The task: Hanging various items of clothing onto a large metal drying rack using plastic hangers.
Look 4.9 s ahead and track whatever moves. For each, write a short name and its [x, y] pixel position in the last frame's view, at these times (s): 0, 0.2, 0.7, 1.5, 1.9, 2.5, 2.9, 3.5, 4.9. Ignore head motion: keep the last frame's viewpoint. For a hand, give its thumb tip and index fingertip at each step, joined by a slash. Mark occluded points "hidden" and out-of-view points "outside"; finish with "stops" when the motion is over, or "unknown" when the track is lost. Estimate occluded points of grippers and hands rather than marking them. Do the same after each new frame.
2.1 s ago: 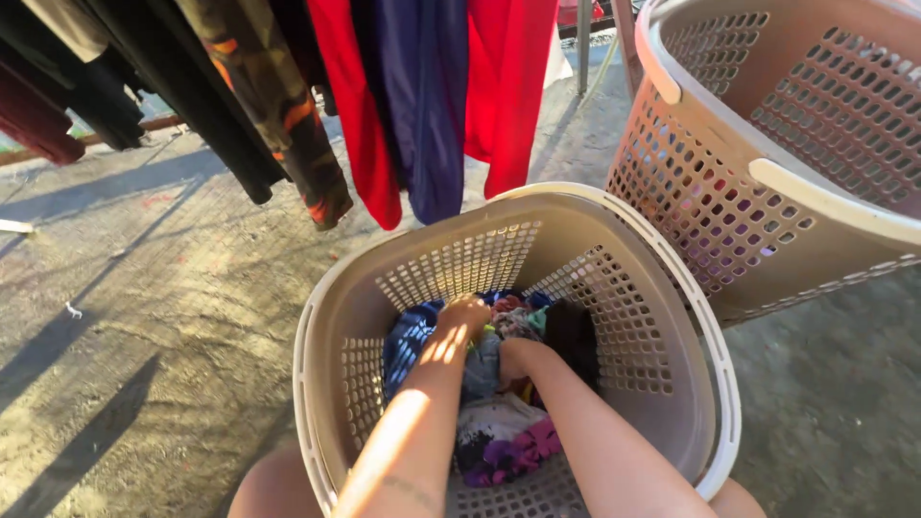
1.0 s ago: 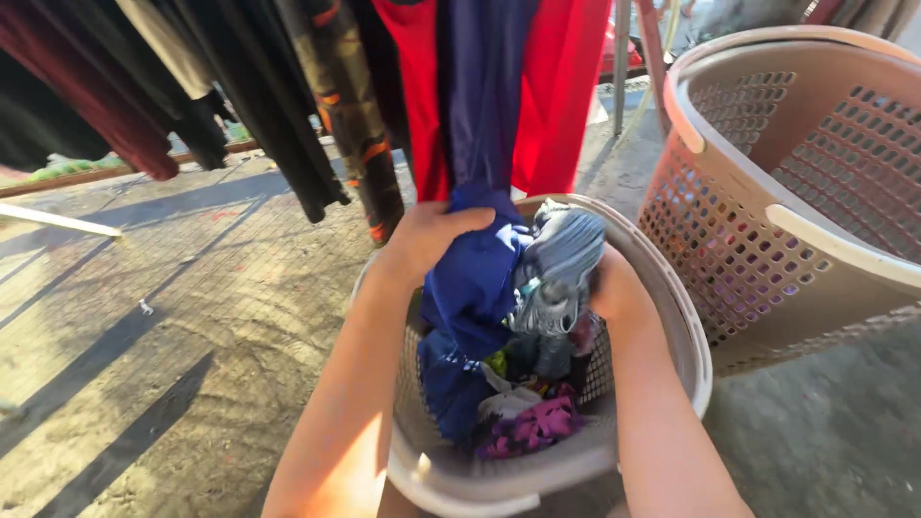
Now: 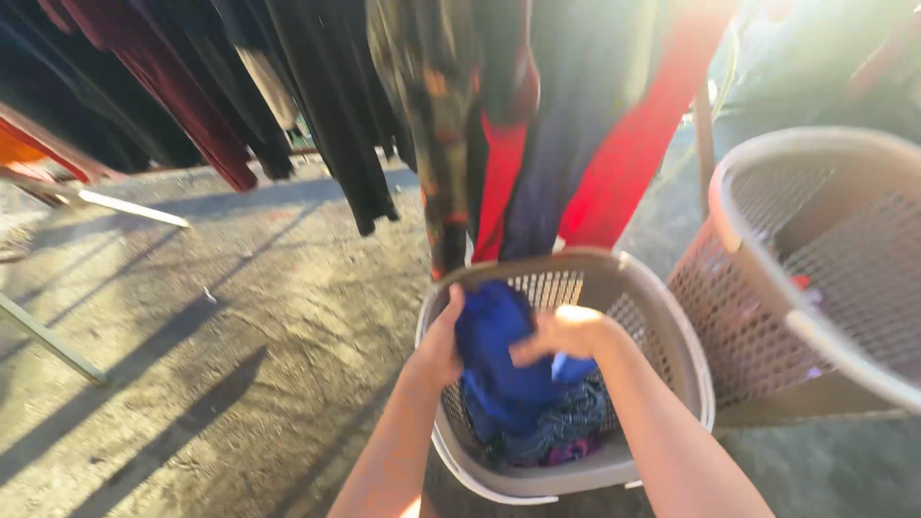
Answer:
blue long-sleeve shirt: [501, 353] [500, 369] [285, 203] hidden hidden hidden hidden outside outside
left hand: [469, 294]/[497, 301] [478, 320]/[491, 302] [76, 58]/[216, 147] unknown
right hand: [517, 354]/[531, 342] [538, 355]/[535, 343] outside unknown

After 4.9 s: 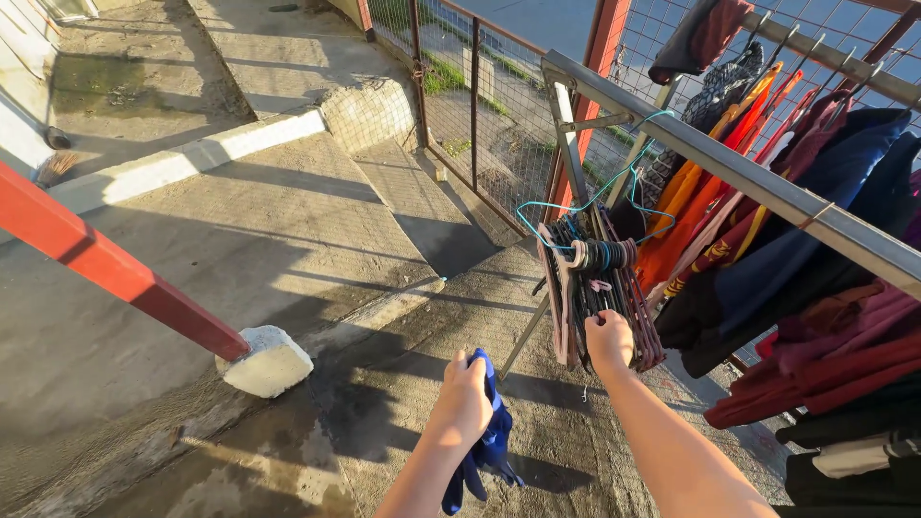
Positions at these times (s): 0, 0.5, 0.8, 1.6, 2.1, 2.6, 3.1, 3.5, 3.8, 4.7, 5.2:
blue long-sleeve shirt: [486, 439] [487, 450] [517, 469] outside outside outside outside outside outside outside outside
black plastic hanger: [597, 309] [608, 371] [648, 491] hidden hidden outside hidden outside outside outside outside
left hand: [477, 389]/[478, 365] [487, 417]/[502, 394] [542, 437]/[563, 416] outside outside outside outside outside outside outside outside
right hand: [592, 318]/[600, 317] [617, 374]/[629, 378] outside outside outside outside unknown

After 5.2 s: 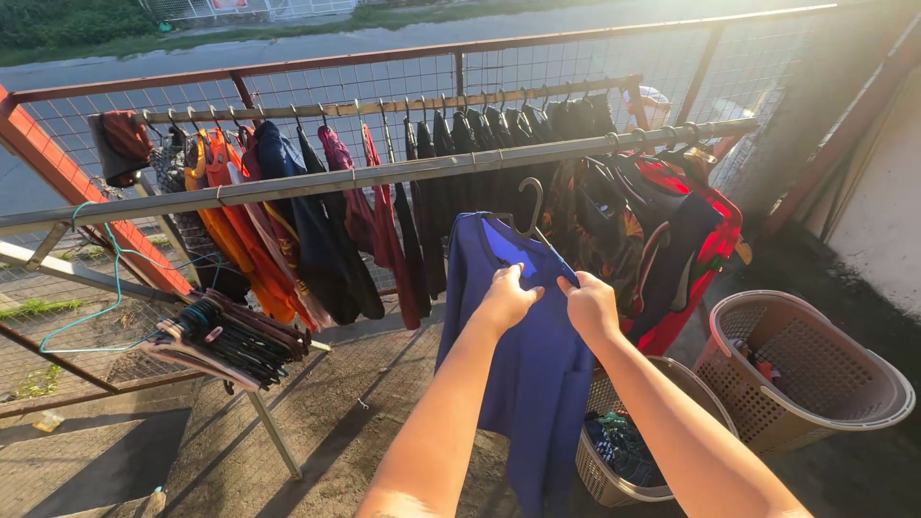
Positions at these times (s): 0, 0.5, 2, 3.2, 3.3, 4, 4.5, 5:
blue long-sleeve shirt: [525, 360] [554, 284] [573, 278] [555, 258] stops
gray-blue striped shirt: [630, 449] [630, 449] [630, 449] [630, 449] [630, 449] [646, 474] [669, 453] [721, 408]
black plastic hanger: [527, 235] [583, 168] [607, 185] [607, 185] hidden hidden hidden hidden
left hand: [541, 289]/[517, 263] [589, 212]/[576, 207] [603, 267]/[584, 255] [684, 409]/[687, 406] [687, 424]/[690, 421] [632, 493]/[624, 484] [661, 452]/[657, 456] [687, 436]/[675, 410]
right hand: [558, 277]/[561, 285] [588, 220]/[587, 222] [637, 263]/[640, 258] [733, 395]/[724, 390] [736, 407]/[728, 404] [679, 461]/[675, 460] [684, 482]/[680, 461] [751, 391]/[731, 382]

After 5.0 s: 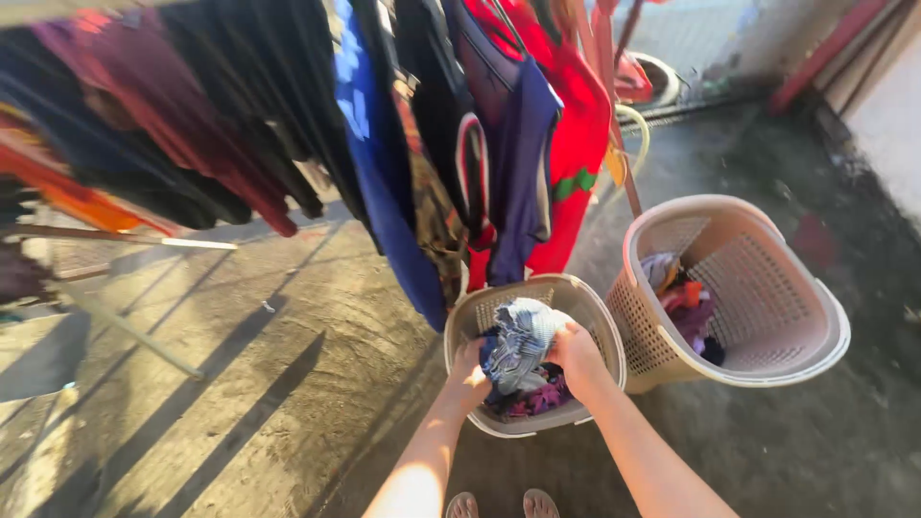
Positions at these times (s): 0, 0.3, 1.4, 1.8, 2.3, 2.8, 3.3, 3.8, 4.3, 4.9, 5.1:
gray-blue striped shirt: [521, 342] [489, 336] outside outside outside outside outside outside outside outside outside
left hand: [489, 367]/[485, 339] [460, 362]/[457, 355] outside outside outside outside outside outside outside outside outside
right hand: [549, 326]/[533, 315] [515, 265]/[485, 258] outside outside outside [3, 311]/[2, 314] outside/[3, 287] outside outside outside outside

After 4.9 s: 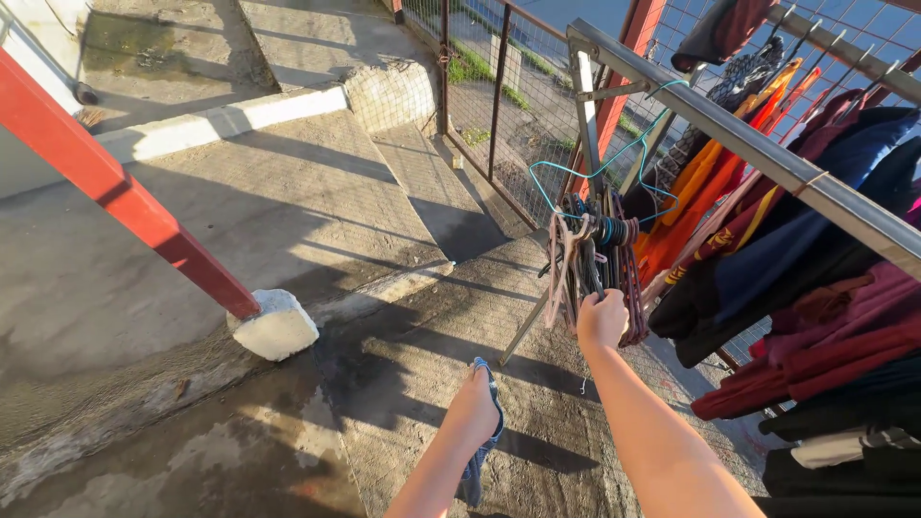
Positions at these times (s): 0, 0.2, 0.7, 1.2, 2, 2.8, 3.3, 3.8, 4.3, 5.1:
gray-blue striped shirt: [485, 432] [483, 448] [512, 482] outside outside outside outside outside outside outside
gray plastic hanger: [590, 276] [611, 281] [668, 454] outside outside outside outside outside outside outside
large metal drying rack: [827, 194] [827, 194] [827, 194] [827, 194] [827, 194] [827, 194] outside outside outside outside
left hand: [481, 397]/[480, 368] [492, 406]/[492, 373] [528, 412]/[538, 379] outside outside outside outside/[904, 414] outside outside outside
right hand: [597, 296]/[606, 294] [611, 309]/[619, 306] outside outside outside outside outside outside outside outside

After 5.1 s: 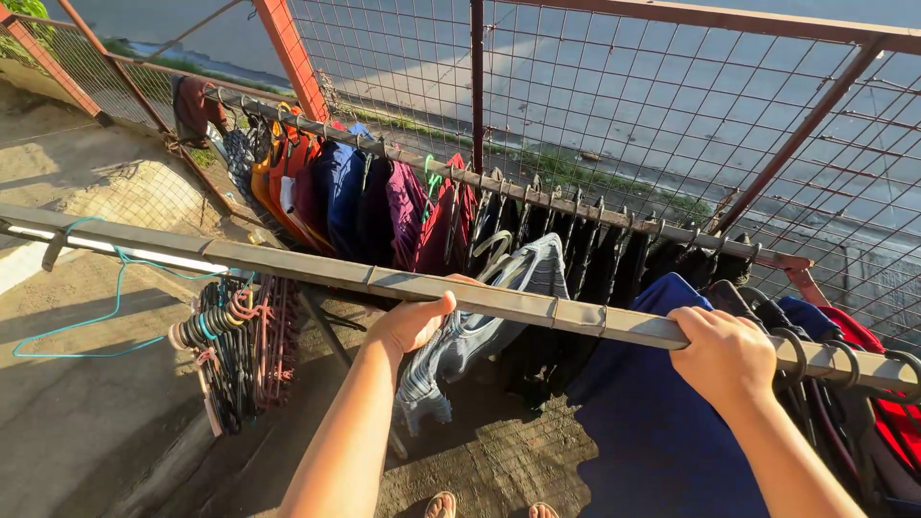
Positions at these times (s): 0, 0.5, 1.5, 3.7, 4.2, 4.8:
gray-blue striped shirt: [468, 334] [483, 363] [461, 352] [385, 362] [344, 362] [399, 361]
gray plastic hanger: [486, 273] [480, 267] [475, 281] [357, 265] [352, 267] [359, 259]
large metal drying rack: [468, 298] [478, 309] [447, 310] [409, 271] [395, 281] [397, 277]
left hand: [455, 311]/[477, 292] [458, 299]/[467, 298] [448, 315]/[457, 313] [330, 286]/[344, 283] [322, 288]/[347, 274] [348, 284]/[356, 284]
right hand: [684, 333]/[674, 322] [669, 360]/[670, 334] [516, 356]/[544, 360] [574, 307]/[564, 287] [536, 355]/[540, 340] [530, 354]/[532, 335]

